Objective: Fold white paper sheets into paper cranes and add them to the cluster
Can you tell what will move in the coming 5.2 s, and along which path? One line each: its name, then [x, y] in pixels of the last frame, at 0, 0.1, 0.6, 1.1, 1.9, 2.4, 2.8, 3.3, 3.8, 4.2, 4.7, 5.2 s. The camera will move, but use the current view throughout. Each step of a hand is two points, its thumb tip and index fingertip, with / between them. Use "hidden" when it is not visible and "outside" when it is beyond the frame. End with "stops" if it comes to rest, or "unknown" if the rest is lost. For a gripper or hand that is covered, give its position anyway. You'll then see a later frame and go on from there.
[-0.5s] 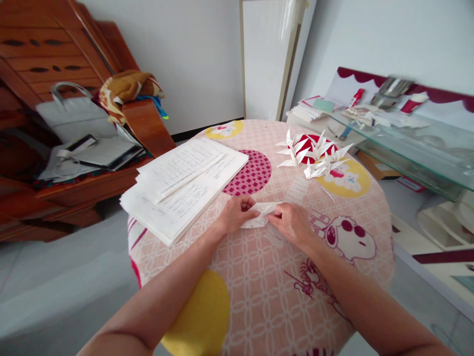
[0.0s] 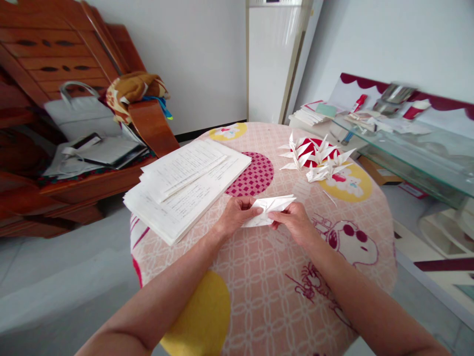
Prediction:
left hand: [265, 210]/[260, 212] [265, 212]/[259, 217] [262, 212]/[256, 219] [265, 224]/[258, 227] [261, 228]/[262, 231] [258, 223]/[259, 226] [257, 222]/[256, 226] stops
right hand: [267, 214]/[267, 214] [267, 214]/[268, 216] [267, 214]/[266, 215] [295, 202]/[287, 198] [270, 227]/[271, 235] [271, 225]/[270, 231] [272, 223]/[272, 230] [272, 223]/[273, 229] [272, 222]/[272, 228] [270, 222]/[272, 228] [278, 223]/[278, 226] [270, 224]/[272, 227]

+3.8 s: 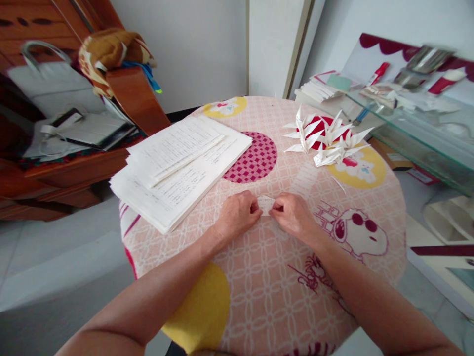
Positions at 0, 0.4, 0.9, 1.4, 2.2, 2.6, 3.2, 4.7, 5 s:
partly folded white paper crane: [265, 204] [266, 204] [268, 205] [265, 204] [264, 205] [268, 200] [270, 193] [269, 205] [270, 205]
left hand: [257, 209]/[253, 213] [260, 209]/[254, 212] [260, 209]/[253, 212] [258, 210]/[253, 212] [262, 201]/[260, 199] [267, 199]/[258, 202] [273, 200]/[269, 202] [268, 215]/[270, 218] [268, 213]/[270, 215]
right hand: [274, 210]/[274, 216] [272, 209]/[274, 216] [280, 211]/[280, 214] [272, 212]/[274, 215] [271, 211]/[273, 214] [271, 204]/[281, 216] [275, 193]/[272, 196] [282, 209]/[272, 217] [277, 219]/[274, 219]

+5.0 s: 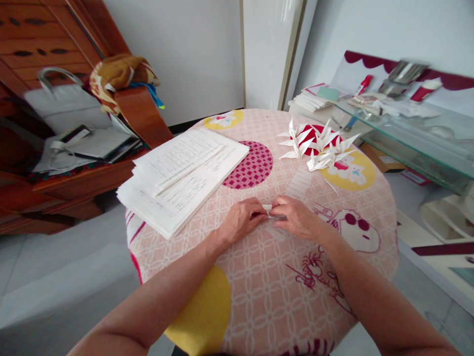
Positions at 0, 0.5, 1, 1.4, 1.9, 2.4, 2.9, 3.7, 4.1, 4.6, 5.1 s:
left hand: [266, 216]/[267, 218] [262, 213]/[261, 217] [262, 216]/[262, 218] [261, 212]/[259, 217] [259, 213]/[257, 217] [260, 213]/[257, 216] [265, 213]/[257, 216] [263, 213]/[257, 217] [263, 213]/[257, 217] [250, 216]/[255, 215] [256, 198]/[258, 201]
right hand: [274, 222]/[271, 222] [274, 214]/[275, 221] [277, 214]/[276, 220] [277, 212]/[276, 218] [277, 212]/[276, 217] [276, 212]/[276, 217] [275, 212]/[277, 217] [290, 209]/[288, 213] [276, 215]/[274, 219] [274, 215]/[274, 218] [271, 211]/[274, 217]

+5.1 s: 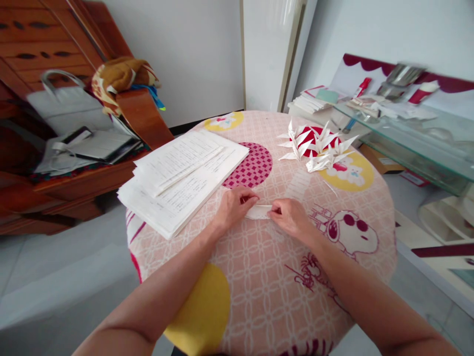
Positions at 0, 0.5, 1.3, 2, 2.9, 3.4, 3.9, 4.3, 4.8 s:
partly folded white paper crane: [260, 212] [265, 211] [264, 188] [262, 190] stops
left hand: [255, 198]/[257, 201] [266, 208]/[263, 211] [267, 189]/[261, 191] [265, 184]/[257, 191] [262, 187]/[254, 181] [261, 187]/[253, 181] [261, 188]/[253, 184] [261, 187]/[256, 190] [261, 188]/[255, 191]
right hand: [271, 212]/[273, 217] [271, 214]/[276, 220] [265, 188]/[267, 196] [263, 189]/[265, 196] [264, 185]/[266, 195] [264, 185]/[265, 196] [264, 184]/[266, 195] [263, 185]/[267, 196] [262, 187]/[267, 198]

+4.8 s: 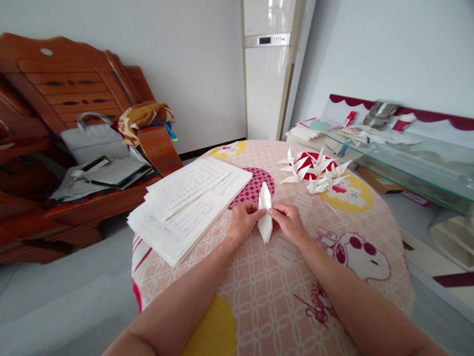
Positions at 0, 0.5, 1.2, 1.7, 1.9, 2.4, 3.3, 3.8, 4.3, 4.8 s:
left hand: [266, 211]/[261, 214] [266, 210]/[261, 214] [267, 211]/[263, 217] [272, 214]/[267, 215] [269, 212]/[265, 216] [267, 209]/[262, 214] [269, 211]/[263, 210] [272, 214]/[264, 211] [272, 214]/[264, 207] [272, 213]/[270, 209]

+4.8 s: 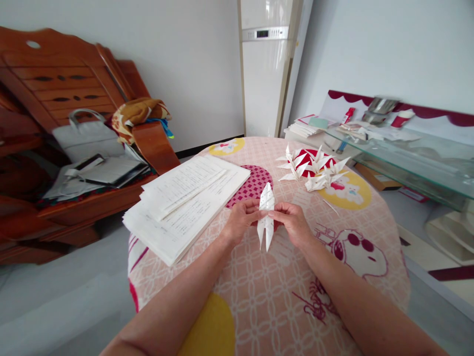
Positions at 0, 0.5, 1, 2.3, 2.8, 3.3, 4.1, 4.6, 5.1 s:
partly folded white paper crane: [267, 214] [265, 216] [266, 216] [272, 219] [270, 214] [267, 213] [263, 219] [263, 222] [260, 227]
left hand: [270, 211]/[268, 207] [270, 212]/[268, 208] [272, 219]/[268, 206] [262, 214]/[272, 212] [269, 210]/[266, 204] [269, 209]/[262, 218] [260, 202]/[258, 210] [261, 204]/[256, 209] [250, 195]/[244, 206]
right hand: [268, 212]/[272, 216] [266, 215]/[270, 218] [266, 214]/[271, 219] [277, 208]/[275, 208] [272, 212]/[276, 211] [266, 215]/[269, 222] [260, 224]/[266, 233] [261, 226]/[265, 235] [258, 230]/[268, 241]

